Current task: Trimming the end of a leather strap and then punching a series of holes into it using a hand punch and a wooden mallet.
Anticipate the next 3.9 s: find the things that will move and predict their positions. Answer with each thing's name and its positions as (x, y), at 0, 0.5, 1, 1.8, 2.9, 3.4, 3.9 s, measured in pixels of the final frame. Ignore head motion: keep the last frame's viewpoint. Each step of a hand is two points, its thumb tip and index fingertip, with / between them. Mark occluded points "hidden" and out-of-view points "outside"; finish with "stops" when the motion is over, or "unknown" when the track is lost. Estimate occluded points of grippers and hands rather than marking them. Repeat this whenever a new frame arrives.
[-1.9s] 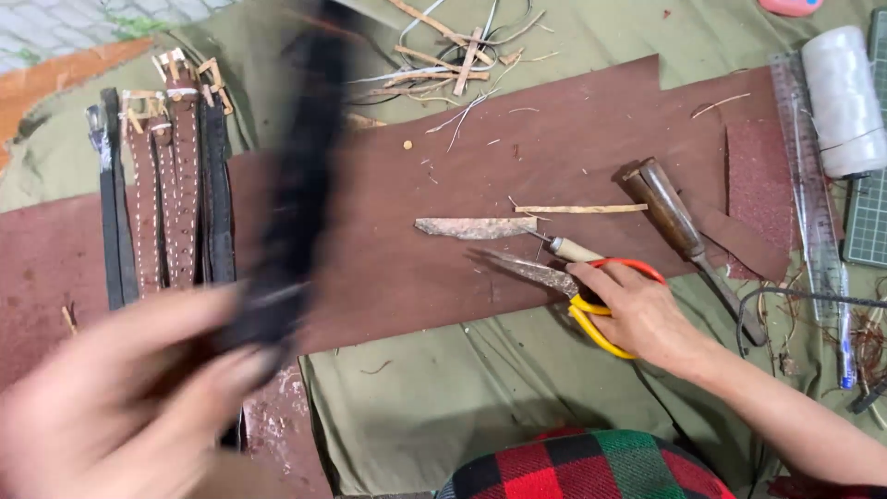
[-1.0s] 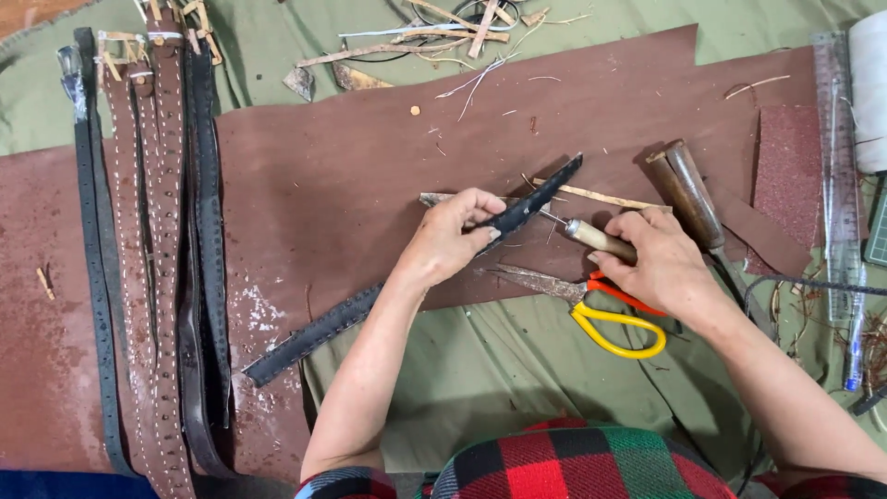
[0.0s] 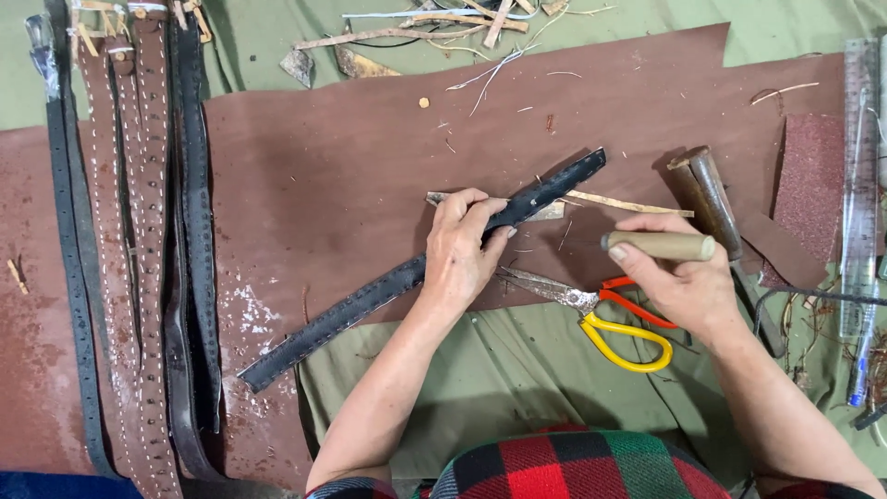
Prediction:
awl punch with pale wooden handle: (649, 245) (676, 213) (647, 211) (676, 203) (652, 220) (653, 233) (630, 211)
left hand: (504, 229)/(503, 202) (520, 226)/(516, 198) (512, 224)/(512, 209) (488, 243)/(479, 209) (495, 239)/(489, 201) (496, 233)/(488, 207) (502, 226)/(495, 203)
right hand: (618, 250)/(621, 232) (648, 217)/(647, 217) (614, 226)/(630, 197) (639, 212)/(659, 188) (642, 226)/(630, 218) (632, 243)/(635, 222) (611, 211)/(613, 197)

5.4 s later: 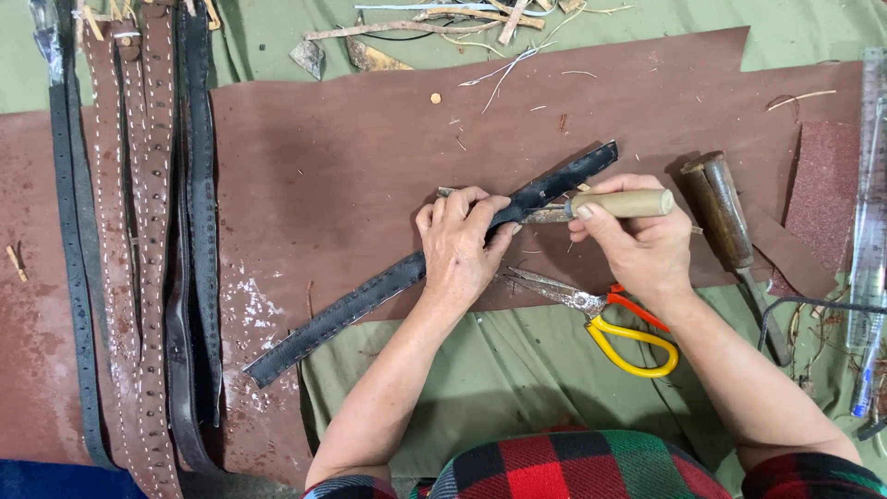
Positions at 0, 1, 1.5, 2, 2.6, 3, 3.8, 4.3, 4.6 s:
awl punch with pale wooden handle: (610, 205) (544, 199) (543, 202) (540, 200) (539, 204) (547, 214) (575, 268) (618, 218) (622, 226)
chisel-like mallet with thick brown wooden handle: (736, 252) (764, 238) (778, 230) (823, 219) (744, 207) (756, 224) stops
left hand: (511, 227)/(505, 203) (545, 212)/(538, 183) (544, 218)/(538, 192) (542, 217)/(539, 195) (546, 217)/(536, 196) (537, 224)/(530, 193) (506, 213)/(512, 202) stops
right hand: (582, 206)/(595, 188) (656, 198)/(682, 163) (734, 217)/(782, 167) (728, 249)/(812, 150) (717, 197)/(748, 155) (531, 238)/(538, 192) (575, 296)/(560, 300) (640, 209)/(641, 201) (630, 240)/(641, 227)

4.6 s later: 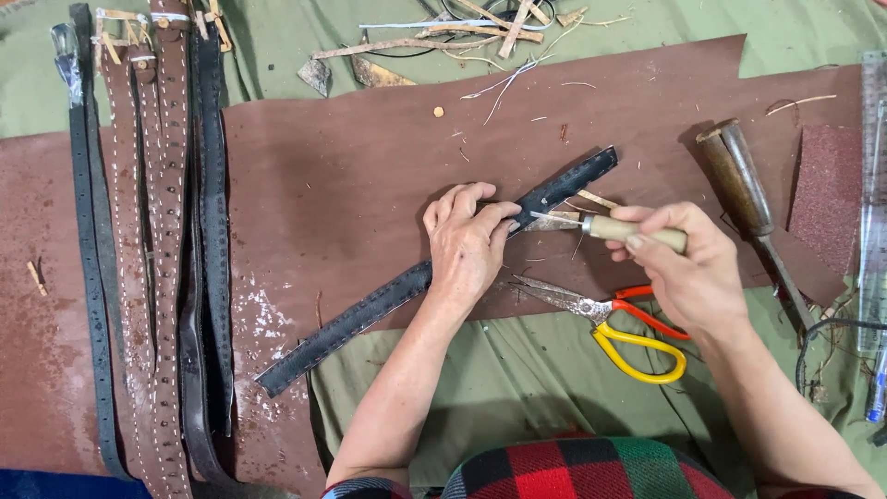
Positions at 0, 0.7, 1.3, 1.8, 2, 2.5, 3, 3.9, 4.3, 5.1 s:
short black leather strap: (438, 266) (438, 267) (438, 266) (438, 267) (442, 264) (456, 274) (448, 277) (441, 277) (442, 274) (436, 267)
awl punch with pale wooden handle: (624, 231) (617, 244) (618, 243) (597, 233) (563, 232) (568, 210) (560, 212) (540, 202) (567, 210) (611, 236)
chisel-like mallet with thick brown wooden handle: (758, 227) (758, 227) (758, 227) (758, 227) (758, 227) (768, 216) (842, 242) (723, 210) (699, 241) (699, 241)
left hand: (507, 222)/(514, 211) (510, 222)/(506, 208) (512, 222)/(506, 209) (510, 222)/(506, 209) (533, 236)/(522, 183) (571, 224)/(573, 188) (559, 225)/(559, 193) (551, 220)/(543, 186) (560, 229)/(554, 191) (506, 224)/(518, 206)
right hand: (632, 245)/(642, 233) (620, 254)/(633, 251) (621, 251)/(633, 249) (596, 248)/(603, 232) (555, 233)/(557, 224) (709, 203)/(744, 162) (775, 230)/(829, 155) (680, 196)/(700, 162) (540, 230)/(544, 211) (573, 247)/(580, 223)

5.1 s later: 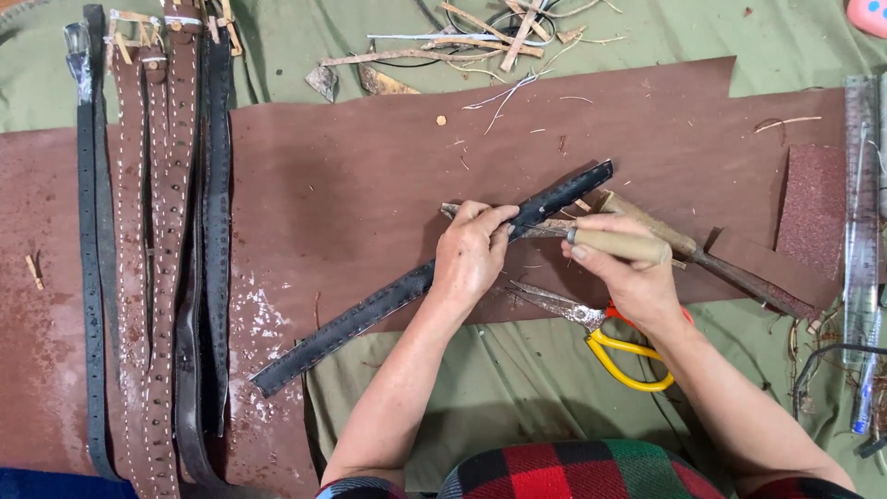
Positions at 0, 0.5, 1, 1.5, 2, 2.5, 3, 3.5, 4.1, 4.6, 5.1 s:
short black leather strap: (435, 270) (436, 268) (436, 269) (436, 270) (441, 276) (446, 285) (438, 289) (434, 287) (445, 284) (437, 272) (439, 270)
awl punch with pale wooden handle: (607, 243) (581, 288) (602, 254) (601, 253) (550, 222) (533, 206) (540, 213) (544, 216) (548, 219) (610, 226) (587, 285)
chisel-like mallet with thick brown wooden handle: (690, 251) (690, 251) (690, 251) (690, 251) (690, 251) (699, 252) (774, 266) (652, 244) (695, 230) stops
left hand: (505, 230)/(517, 212) (506, 229)/(517, 211) (506, 230)/(518, 211) (507, 230)/(517, 211) (535, 264)/(534, 199) (549, 219)/(542, 181) (548, 225)/(548, 200) (538, 225)/(543, 202) (567, 236)/(559, 201) (511, 228)/(512, 217) (509, 226)/(510, 218)
right hand: (570, 253)/(577, 230) (553, 288)/(548, 278) (562, 259)/(576, 238) (557, 256)/(571, 233) (531, 235)/(528, 211) (651, 253)/(670, 214) (651, 271)/(701, 227) (606, 257)/(609, 193) (543, 241)/(556, 198) (572, 234)/(580, 207) (564, 288)/(558, 270)

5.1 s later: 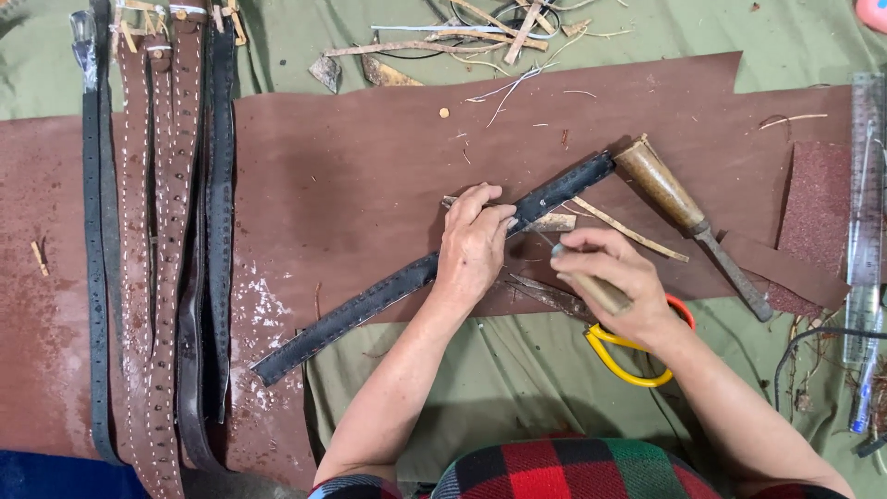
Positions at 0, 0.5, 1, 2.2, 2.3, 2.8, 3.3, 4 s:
awl punch with pale wooden handle: (585, 279) (616, 244) (615, 244) (586, 224) (569, 220) (554, 209) stops
chisel-like mallet with thick brown wooden handle: (694, 225) (694, 225) (694, 225) (694, 225) (694, 225) (697, 215) (800, 252) (725, 189)
left hand: (509, 220)/(510, 212) (510, 221)/(511, 213) (511, 221)/(512, 212) (519, 222)/(517, 194) (557, 251)/(541, 191) (570, 222)/(566, 192) (562, 219)/(557, 190) (561, 221)/(557, 192)
right hand: (563, 282)/(557, 263) (580, 249)/(593, 230) (574, 248)/(590, 228) (553, 236)/(554, 204) (544, 233)/(540, 206) (644, 223)/(666, 178) (670, 257)/(670, 179) (678, 186)/(710, 126)

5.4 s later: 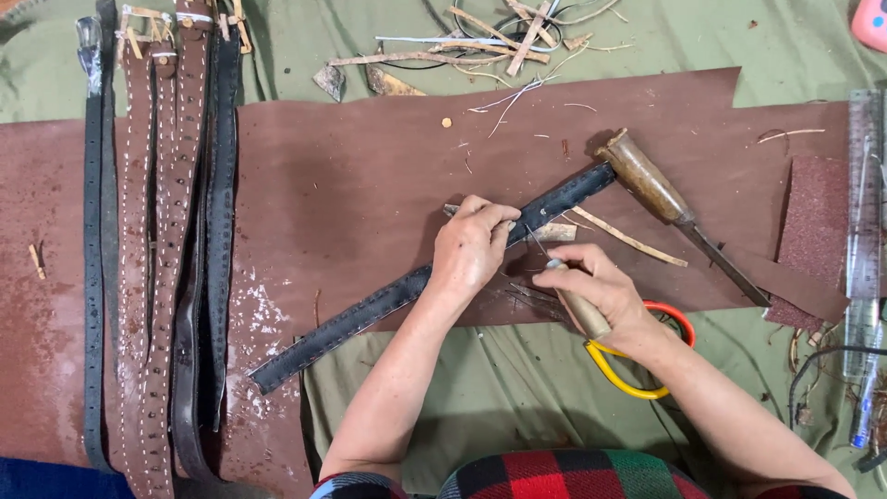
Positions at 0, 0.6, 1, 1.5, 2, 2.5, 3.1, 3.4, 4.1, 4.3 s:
short black leather strap: (435, 272) (436, 272) (437, 271) (438, 272) (436, 269) (455, 276) (446, 279) (442, 278) (437, 285) (445, 282)
awl punch with pale wooden handle: (572, 294) (614, 268) (612, 268) (610, 267) (600, 257) (552, 231) (552, 216) (549, 215) (542, 212) (549, 218)
chisel-like mallet with thick brown wooden handle: (682, 216) (682, 216) (682, 216) (682, 216) (682, 216) (682, 216) (692, 211) (647, 242) (703, 207) (714, 217)
left hand: (507, 227)/(517, 217) (506, 227)/(519, 216) (506, 227)/(519, 216) (508, 228)/(519, 217) (507, 227)/(518, 216) (573, 252)/(572, 200) (576, 231)/(567, 199) (558, 227)/(548, 213) (572, 227)/(561, 198) (572, 233)/(562, 201)
right hand: (559, 291)/(538, 278) (568, 265)/(578, 245) (564, 262)/(577, 241) (561, 260)/(576, 240) (557, 252)/(566, 229) (537, 240)/(541, 228) (660, 213)/(678, 170) (633, 253)/(652, 193) (659, 207)/(683, 169) (606, 231)/(630, 169)

